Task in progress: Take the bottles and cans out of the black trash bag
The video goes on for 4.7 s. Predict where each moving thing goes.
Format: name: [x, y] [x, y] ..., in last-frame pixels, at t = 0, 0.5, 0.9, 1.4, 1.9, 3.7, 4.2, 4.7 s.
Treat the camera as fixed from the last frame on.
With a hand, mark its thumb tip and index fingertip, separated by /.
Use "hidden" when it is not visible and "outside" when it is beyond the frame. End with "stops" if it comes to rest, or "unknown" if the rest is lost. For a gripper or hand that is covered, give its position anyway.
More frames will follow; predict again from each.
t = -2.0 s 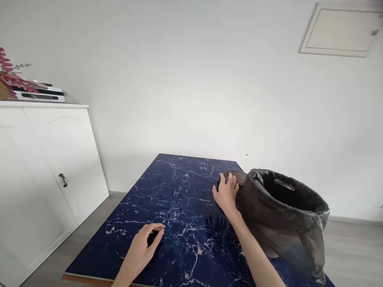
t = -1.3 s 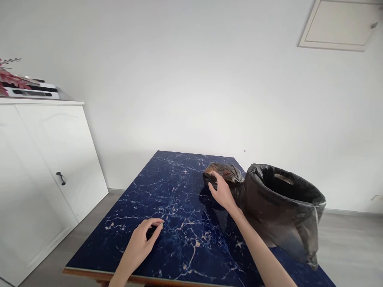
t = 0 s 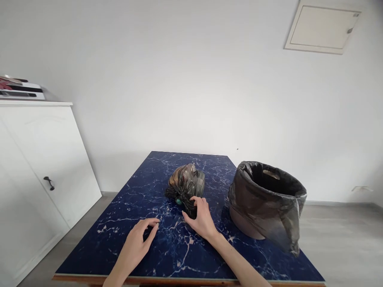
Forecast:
black trash bag: [186, 185] [184, 191] [187, 191] [190, 191] [181, 209] [178, 227] [179, 223] [177, 218]
left hand: [157, 226]/[159, 222] [179, 196]/[181, 196] [173, 188]/[173, 190] [179, 180]/[178, 182] [156, 187]/[153, 183] unknown
right hand: [185, 212]/[190, 202] [194, 211]/[191, 211] [211, 203]/[208, 205] [188, 217]/[188, 202] [195, 261]/[189, 254] [201, 197]/[200, 193] [216, 195]/[215, 198] [214, 196]/[213, 200]

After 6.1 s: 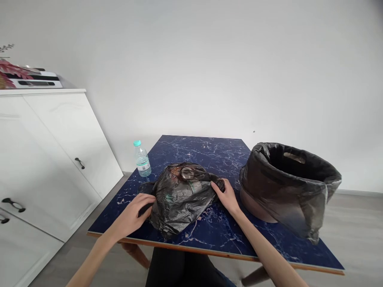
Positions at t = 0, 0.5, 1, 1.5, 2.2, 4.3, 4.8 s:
black trash bag: [181, 198] [183, 195] [187, 192] [186, 193] [186, 195] [194, 188] [194, 187]
clear bottle with teal cap: hidden hidden [156, 190] [116, 181] [130, 170] stops
left hand: [153, 208]/[158, 203] [172, 211]/[175, 195] [153, 197]/[151, 187] [100, 171]/[87, 167] [131, 167]/[119, 158] unknown
right hand: [213, 183]/[214, 182] [211, 184]/[212, 186] [222, 177]/[220, 177] [224, 178]/[223, 177] [223, 180]/[223, 176] [227, 177]/[224, 175] [229, 177]/[226, 175]

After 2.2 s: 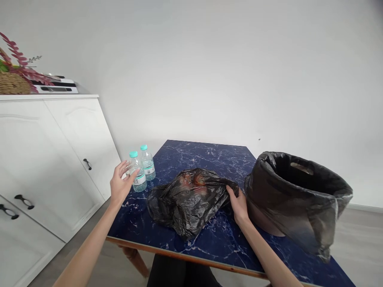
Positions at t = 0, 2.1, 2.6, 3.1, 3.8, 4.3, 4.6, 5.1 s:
black trash bag: [190, 200] [198, 194] [198, 193] [195, 196] [191, 200] [192, 200] [192, 200] [197, 207]
orange soda can: hidden hidden hidden hidden [128, 209] [129, 203] [131, 196] [137, 194]
right hand: [228, 186]/[228, 183] [232, 185]/[229, 182] [234, 184]/[231, 182] [231, 186]/[232, 183] [227, 190]/[228, 188] [228, 190]/[228, 188] [225, 197]/[225, 194] [237, 216]/[235, 210]

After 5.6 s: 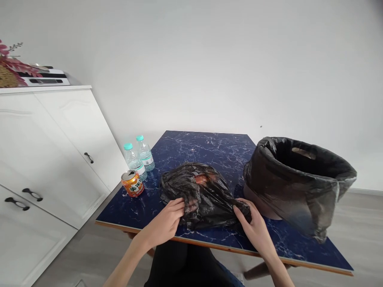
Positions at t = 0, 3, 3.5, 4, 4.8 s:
black trash bag: [200, 196] [201, 213] [203, 215] [200, 214] [200, 221]
orange soda can: hidden hidden [161, 168] [150, 167] [150, 165]
right hand: [236, 206]/[235, 201] [258, 204]/[257, 201] [255, 205]/[255, 201] [251, 211]/[255, 205] [233, 228]/[227, 218]

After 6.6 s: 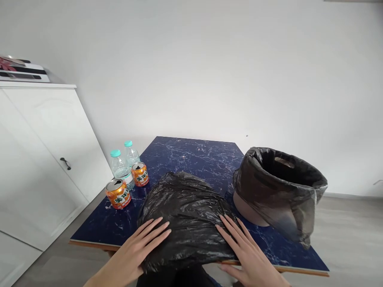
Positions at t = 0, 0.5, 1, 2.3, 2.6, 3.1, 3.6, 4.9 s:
black trash bag: [186, 222] [184, 211] [178, 200] [178, 209] [181, 215] [182, 225] [204, 209] [222, 169]
left hand: [156, 262]/[171, 233] [156, 190]/[157, 188] [192, 208]/[194, 194] [162, 226]/[170, 208] [156, 233]/[167, 218] [142, 210]/[163, 207] [183, 199]/[179, 182] [180, 190]/[184, 187]
right hand: [221, 260]/[216, 225] [227, 221]/[223, 218] [209, 207]/[209, 190] [177, 251]/[174, 219] [184, 261]/[180, 219] [171, 248]/[164, 226] [214, 212]/[228, 194] [204, 177]/[214, 173]

